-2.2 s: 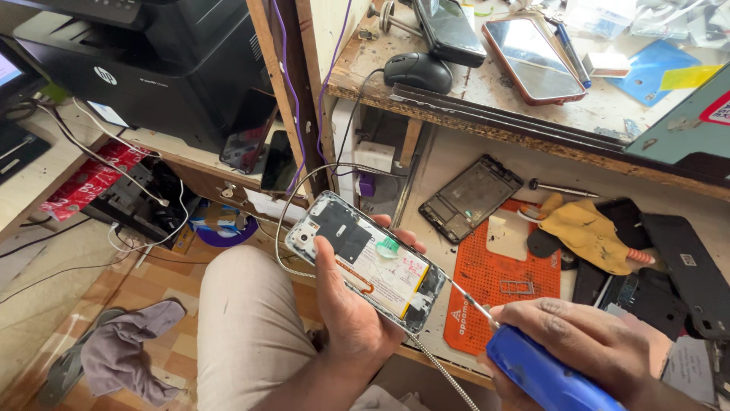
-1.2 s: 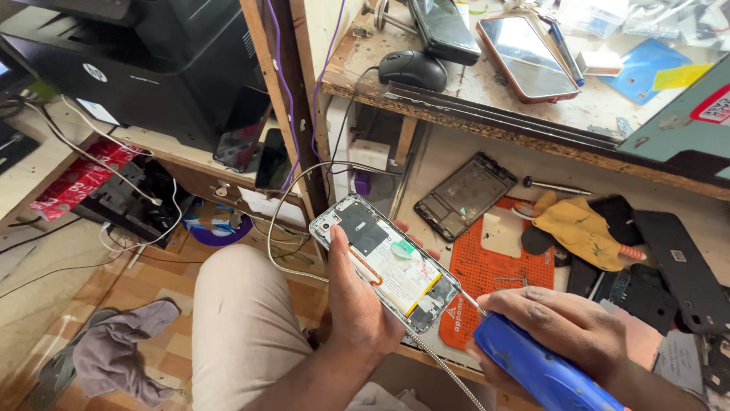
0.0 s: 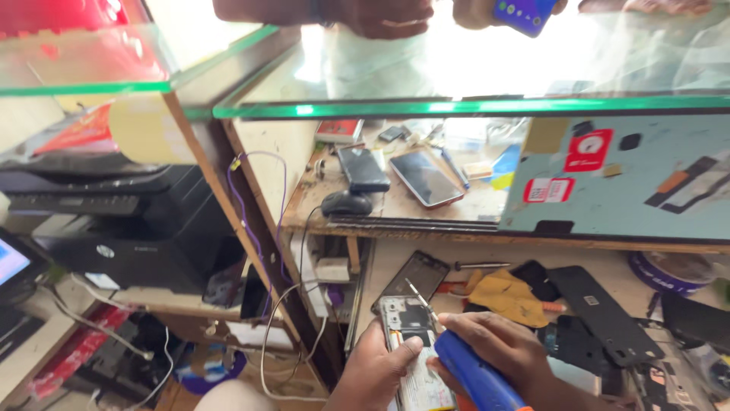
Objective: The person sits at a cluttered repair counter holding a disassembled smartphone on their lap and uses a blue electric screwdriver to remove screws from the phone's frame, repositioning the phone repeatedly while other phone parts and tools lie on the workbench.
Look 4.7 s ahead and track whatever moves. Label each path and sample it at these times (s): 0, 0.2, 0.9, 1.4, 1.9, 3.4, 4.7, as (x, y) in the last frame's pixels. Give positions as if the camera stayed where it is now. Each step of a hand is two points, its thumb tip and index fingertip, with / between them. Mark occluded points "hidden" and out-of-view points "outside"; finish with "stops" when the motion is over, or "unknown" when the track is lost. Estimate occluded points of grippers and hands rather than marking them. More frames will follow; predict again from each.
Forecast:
opened smartphone with exposed white battery: (413, 360) (421, 348) (424, 348) (424, 348) (424, 348) (430, 349) (410, 369)
blue electric screwdriver: (476, 377) (477, 375) (470, 396) outside outside (543, 337) outside
left hand: (415, 341)/(412, 322) (421, 338)/(405, 313) (392, 354)/(404, 331) (363, 354)/(374, 330) (370, 338)/(382, 317) (440, 355)/(393, 316) (411, 374)/(398, 336)
right hand: (436, 367)/(443, 319) (438, 365)/(445, 317) (449, 406)/(427, 353) outside/(419, 375) outside/(415, 371) (479, 319)/(487, 276) (463, 407)/(453, 349)

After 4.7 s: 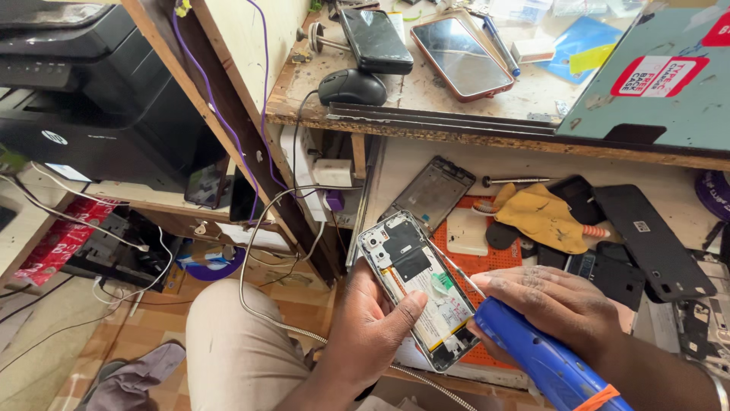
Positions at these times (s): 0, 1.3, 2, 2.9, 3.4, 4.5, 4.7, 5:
opened smartphone with exposed white battery: (419, 288) (418, 291) (419, 294) (424, 297) (422, 294) (428, 302) stops
blue electric screwdriver: (547, 362) (540, 368) (541, 369) (540, 363) (543, 364) (556, 355) stops
left hand: (421, 296)/(408, 253) (417, 298)/(410, 252) (417, 297)/(412, 254) (420, 303)/(415, 259) (419, 298)/(412, 254) (415, 305)/(419, 264) (412, 306)/(418, 265) (409, 304)/(417, 265)
right hand: (479, 336)/(480, 277) (475, 340)/(475, 286) (476, 343)/(477, 284) (472, 336)/(477, 279) (471, 334)/(478, 281) (476, 326)/(489, 265) stops

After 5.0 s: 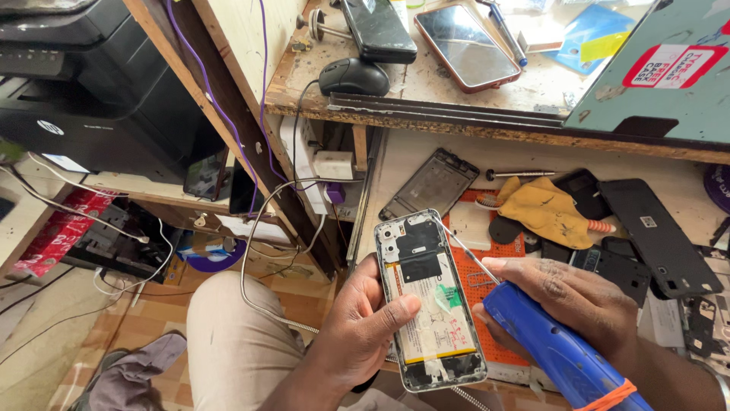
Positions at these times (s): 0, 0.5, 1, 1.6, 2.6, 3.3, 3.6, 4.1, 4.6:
opened smartphone with exposed white battery: (429, 298) (426, 298) (407, 301) (404, 305) (407, 311) (407, 314) (404, 313) (403, 305) (375, 328)
blue electric screwdriver: (563, 349) (566, 352) (585, 345) (596, 338) (597, 344) (595, 346) (595, 346) (610, 331) (619, 352)
left hand: (411, 299)/(420, 260) (409, 301)/(418, 261) (392, 292)/(408, 263) (388, 296)/(408, 263) (392, 302)/(414, 269) (392, 304)/(414, 270) (391, 300)/(411, 267) (389, 298)/(405, 263) (360, 319)/(390, 277)
right hand: (483, 322)/(496, 260) (491, 318)/(497, 260) (493, 312)/(502, 258) (497, 311)/(505, 258) (497, 312)/(501, 257) (499, 323)/(503, 266) (496, 321)/(502, 263) (505, 292)/(521, 238) (517, 344)/(509, 282)

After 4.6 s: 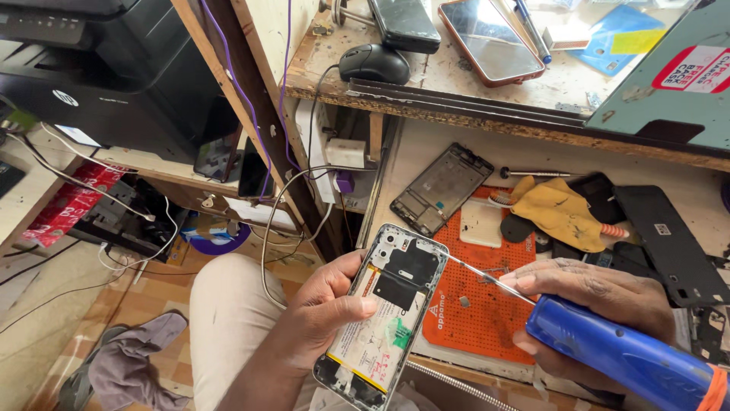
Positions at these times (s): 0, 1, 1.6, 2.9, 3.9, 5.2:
blue electric screwdriver: (630, 354) (619, 355) (615, 359) (590, 365) stops
right hand: (524, 341)/(522, 278) (518, 345)/(517, 281) (512, 347)/(514, 284) (501, 353)/(504, 292) stops

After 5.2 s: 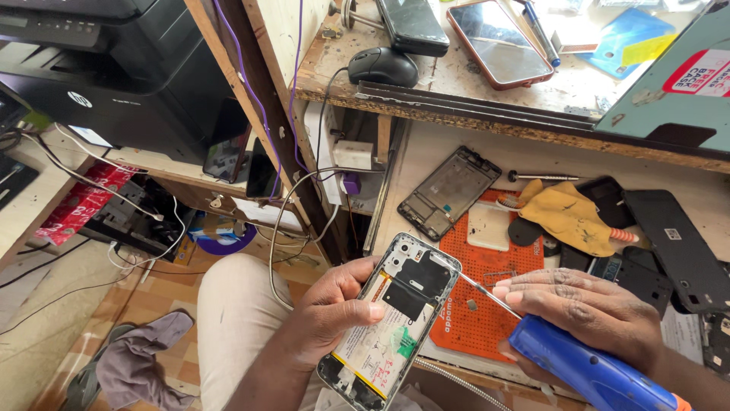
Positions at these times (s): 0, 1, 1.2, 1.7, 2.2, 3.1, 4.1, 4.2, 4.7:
blue electric screwdriver: (595, 370) (604, 368) (607, 365) (608, 364) (604, 367) (609, 359) (603, 365) stops
right hand: (506, 356)/(512, 295) (514, 353)/(518, 291) (517, 353)/(518, 291) (518, 354)/(519, 291) (515, 353)/(519, 294) (518, 327)/(524, 271) (516, 353)/(517, 295) stops

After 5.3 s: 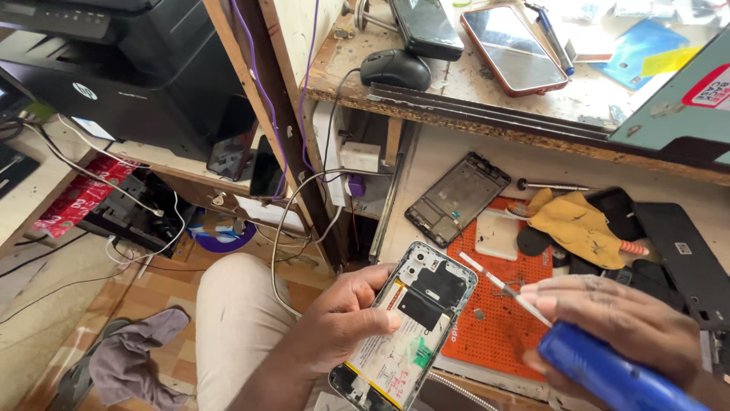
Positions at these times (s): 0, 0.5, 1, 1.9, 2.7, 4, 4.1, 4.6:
opened smartphone with exposed white battery: (404, 329) (399, 334) (403, 339) (409, 350) (471, 349) (441, 300) stops
blue electric screwdriver: (620, 374) (611, 385) (607, 382) (607, 391) (635, 323) (658, 356) (655, 355) (658, 348)
left hand: (393, 321)/(425, 284) (387, 322)/(422, 287) (393, 328)/(429, 293) (397, 343)/(436, 307) (457, 333)/(479, 273) (387, 272)/(391, 230) (387, 271)/(390, 231) (393, 274)/(395, 232)
right hand: (531, 358)/(540, 296) (523, 368)/(526, 310) (520, 365)/(523, 304) (512, 371)/(513, 313) (524, 310)/(523, 257) (553, 350)/(541, 291) stops

